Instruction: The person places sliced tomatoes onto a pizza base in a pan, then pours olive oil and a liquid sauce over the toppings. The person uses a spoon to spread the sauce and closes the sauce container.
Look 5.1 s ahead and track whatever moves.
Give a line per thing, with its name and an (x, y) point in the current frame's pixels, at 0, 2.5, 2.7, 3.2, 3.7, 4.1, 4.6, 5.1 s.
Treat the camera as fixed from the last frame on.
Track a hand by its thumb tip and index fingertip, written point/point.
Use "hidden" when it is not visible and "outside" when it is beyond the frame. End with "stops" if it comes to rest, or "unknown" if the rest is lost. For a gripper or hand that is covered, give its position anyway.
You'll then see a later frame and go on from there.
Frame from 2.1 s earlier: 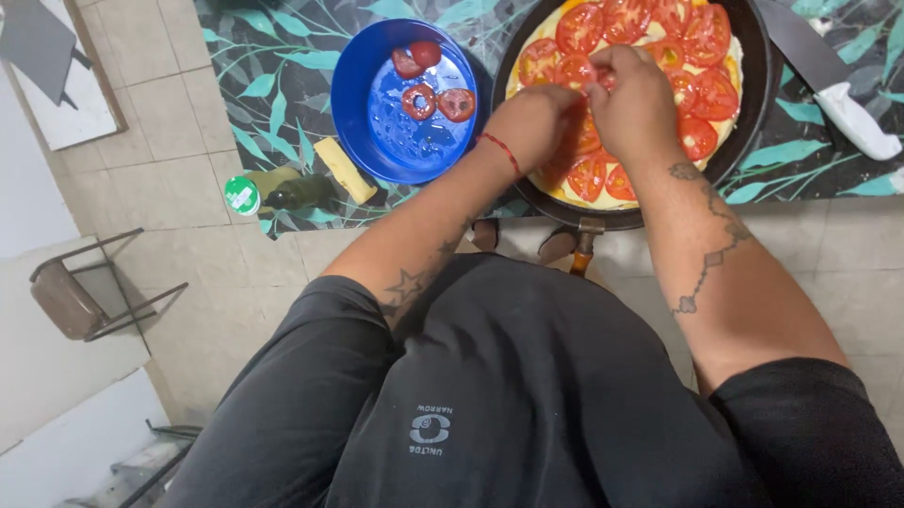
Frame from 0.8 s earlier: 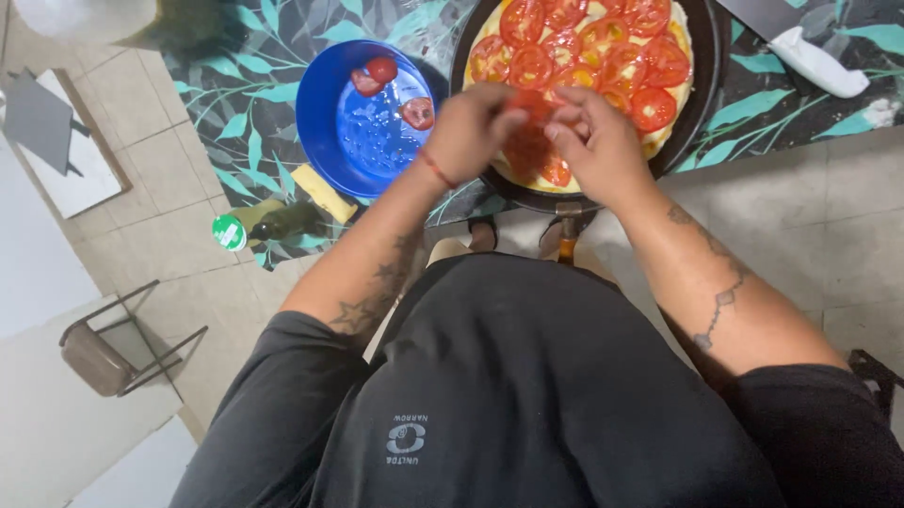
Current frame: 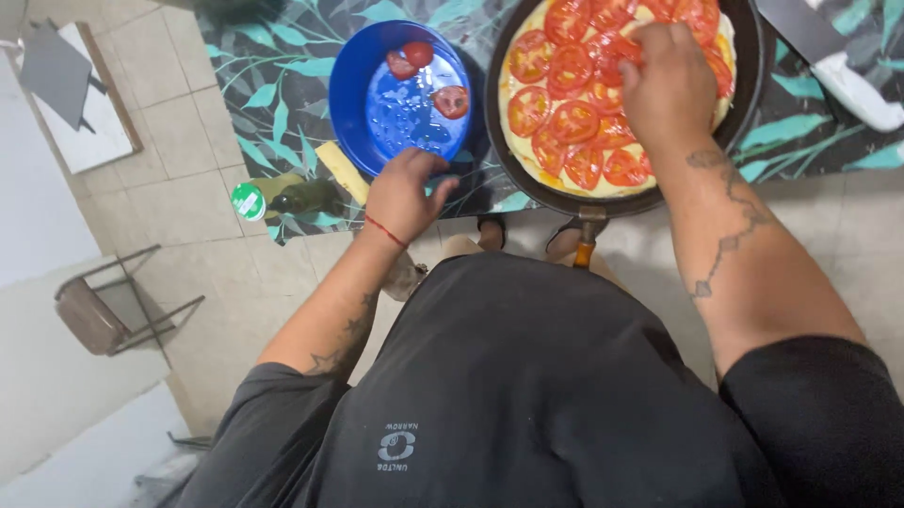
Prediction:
green oil squeeze bottle: (305, 198) (305, 198) (305, 198) (309, 189) (339, 167) (642, 217) outside (696, 139)
right hand: (625, 71)/(634, 38) (626, 237)/(633, 238) (595, 240)/(602, 198) (568, 267)/(564, 237) (567, 247)/(562, 209) (671, 190)/(635, 202) outside/(883, 131) (710, 103)/(698, 122)

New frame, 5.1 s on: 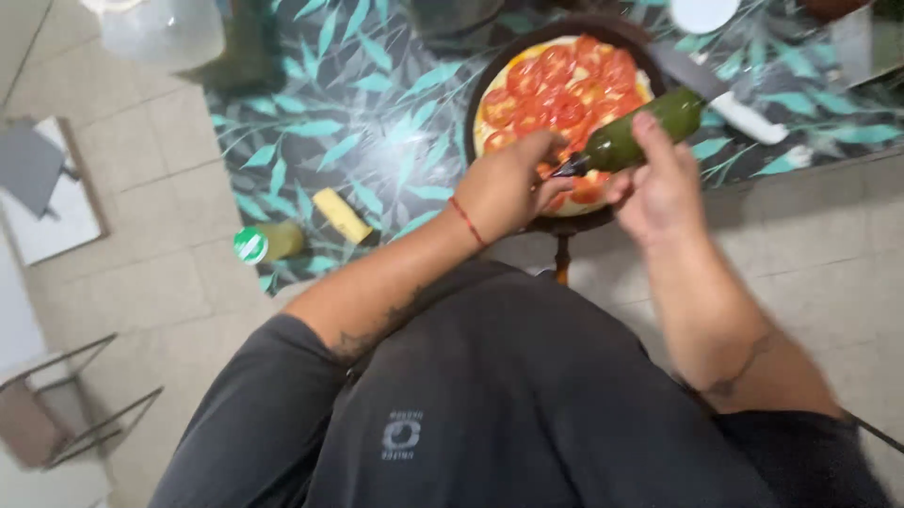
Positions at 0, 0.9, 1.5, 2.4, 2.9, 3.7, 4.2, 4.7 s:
green oil squeeze bottle: (638, 133) (667, 83) (615, 65) (635, 88) (657, 49) (652, 56) (699, 6) (675, 11)
left hand: (562, 173)/(558, 133) (552, 119)/(549, 123) (433, 170)/(436, 177) (432, 171)/(432, 178) (422, 179)/(424, 183) (425, 177)/(424, 180) (426, 178)/(426, 179) (429, 172)/(429, 173)
right hand: (643, 101)/(638, 119) (679, 68)/(644, 80) (577, 83)/(608, 52) (604, 99)/(637, 68) (619, 54)/(661, 24) (613, 66)/(676, 19) outside (639, 5)/outside

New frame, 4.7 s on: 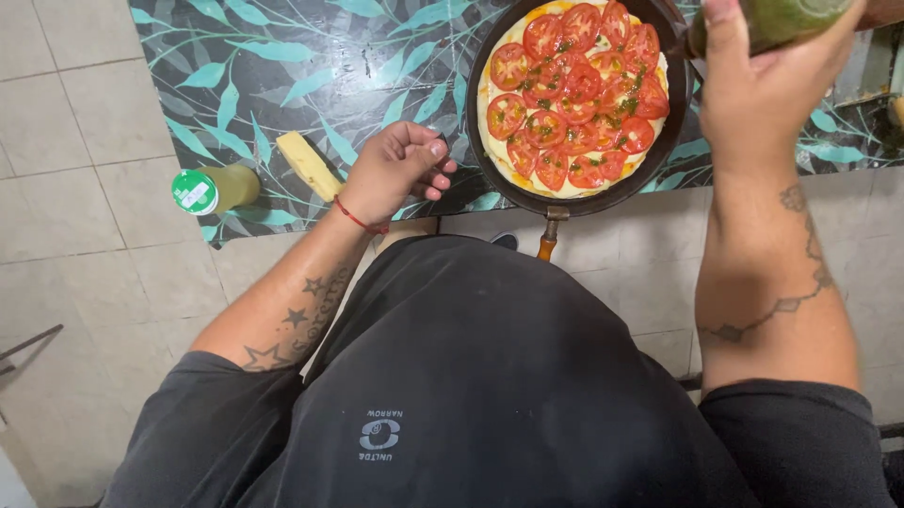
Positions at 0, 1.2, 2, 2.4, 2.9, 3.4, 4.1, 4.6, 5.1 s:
green oil squeeze bottle: (774, 17) (666, 117) (723, 106) (666, 140) (640, 140) (578, 120) outside (209, 2) (209, 2)
green and white jar lid: (195, 192) (195, 192) (195, 192) (195, 192) (195, 192) (195, 192) (195, 192) (195, 192) (199, 173)
left hand: (442, 144)/(438, 143) (463, 153)/(457, 152) (511, 169)/(507, 167) (554, 157)/(551, 157) (572, 173)/(570, 164) (535, 158)/(533, 125) (248, 7)/(231, 2) (305, 107)/(248, 79) (249, 188)/(203, 154)
right hand: outside (606, 124)/(660, 107) (706, 88)/(704, 100) (686, 114)/(647, 123) (653, 112)/(617, 133) (602, 84)/(560, 115) (522, 94)/(489, 121) (520, 110)/(505, 120) (512, 148)/(514, 146)

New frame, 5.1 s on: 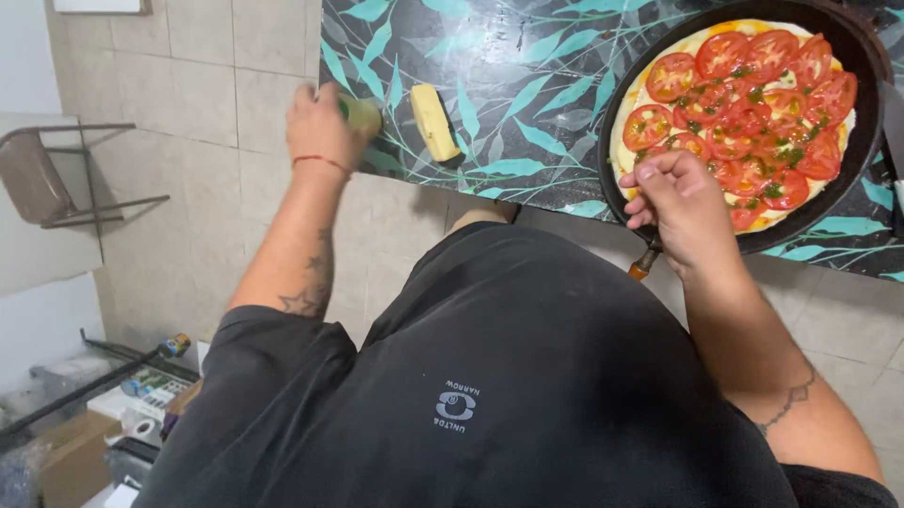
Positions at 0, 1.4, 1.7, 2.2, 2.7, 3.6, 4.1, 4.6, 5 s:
glass jar of yellowish sauce: (355, 117) outside outside (631, 205) (566, 137) hidden hidden hidden (525, 94)
green and white jar lid: (336, 107) outside outside (633, 171) (570, 126) (529, 117) (531, 113) (534, 106) (538, 76)
left hand: (370, 133)/(342, 91) (630, 247)/(645, 191) (619, 229)/(628, 174) (604, 237)/(618, 150) (582, 145)/(580, 96) (549, 146)/(559, 105) (550, 156)/(574, 110) (543, 167)/(567, 113) (550, 140)/(560, 67)
right hand: (642, 168)/(644, 166) outside outside (566, 204)/(650, 132) (536, 135)/(586, 97) (510, 117)/(529, 96) (483, 170)/(498, 150) (510, 147)/(511, 91) (527, 110)/(514, 63)

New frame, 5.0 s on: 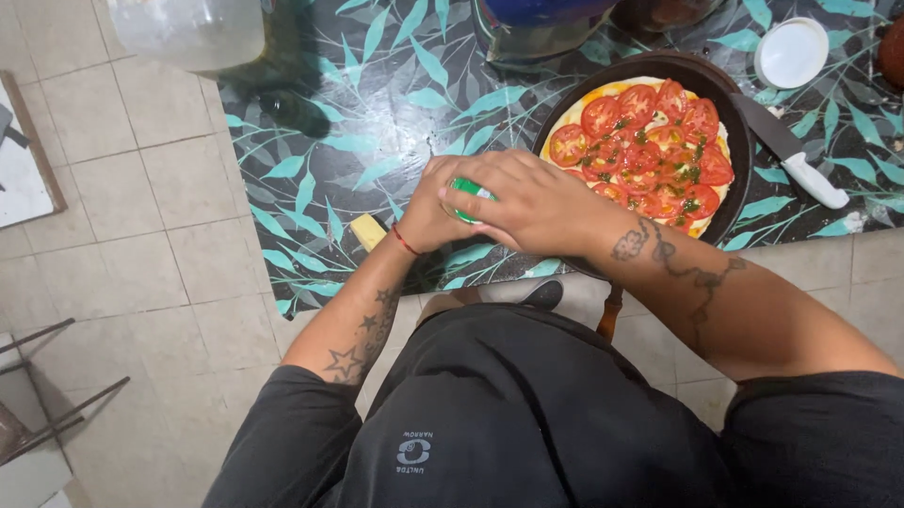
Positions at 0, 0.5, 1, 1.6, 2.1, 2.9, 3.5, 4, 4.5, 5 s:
glass jar of yellowish sauce: (463, 209) (454, 193) (479, 219) (502, 228) (600, 298) (562, 243) (633, 226) (635, 208) (638, 198) (656, 194)
green and white jar lid: (470, 199) (488, 123) (479, 138) stops
black-handled table knife: hidden hidden hidden hidden hidden outside (701, 253) (704, 227) (718, 208) (751, 192)
left hand: (497, 232)/(481, 167) (482, 216)/(465, 169) (485, 242)/(484, 194) (524, 250)/(514, 206) (630, 315)/(607, 271) (592, 265)/(570, 218) (636, 249)/(644, 195) (630, 240)/(641, 178) (634, 232)/(645, 167) (656, 216)/(656, 169)
right hand: (472, 229)/(446, 194) (510, 99)/(494, 105) (541, 162)/(535, 152) (643, 240)/(645, 216) (773, 209)/(789, 195) outside (717, 252)/(696, 238) (728, 230)/(709, 214) (752, 207)/(726, 193) (797, 184)/(777, 178)

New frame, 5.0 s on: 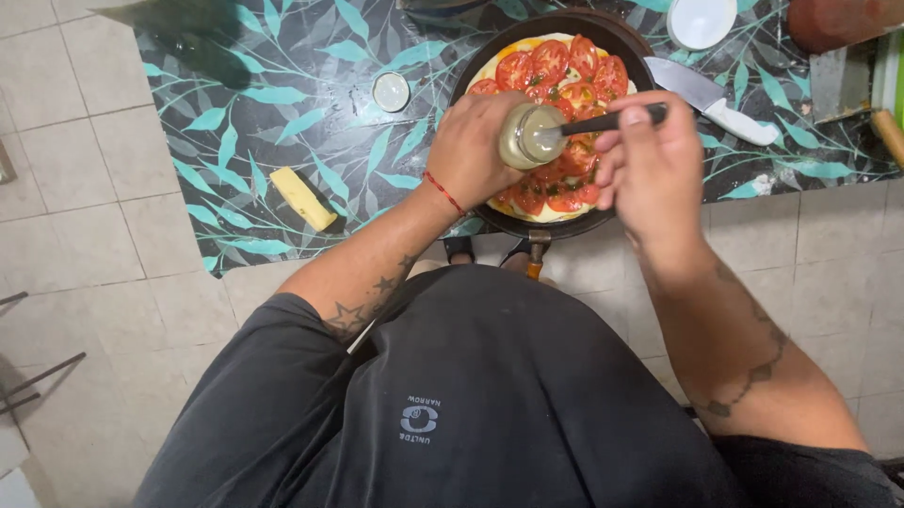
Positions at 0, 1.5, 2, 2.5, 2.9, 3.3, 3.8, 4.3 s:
glass jar of yellowish sauce: (531, 137) (478, 135) (537, 134) (505, 109) (492, 113) (504, 127) (548, 141) (533, 125)
black-handled table knife: (593, 124) (686, 151) (582, 131) (701, 62) (715, 103) (696, 177) (589, 144) (683, 127)
left hand: (534, 160)/(528, 111) (497, 150)/(476, 109) (539, 161)/(534, 106) (516, 139)/(500, 87) (506, 141)/(483, 87) (522, 151)/(501, 100) (550, 165)/(544, 118) (552, 151)/(528, 102)
right hand: (629, 114)/(614, 110) (765, 153)/(755, 137) (608, 120)/(596, 115) (794, 61)/(773, 56) (762, 119)/(753, 100) (745, 189)/(737, 172) (607, 147)/(597, 133) (777, 121)/(758, 120)

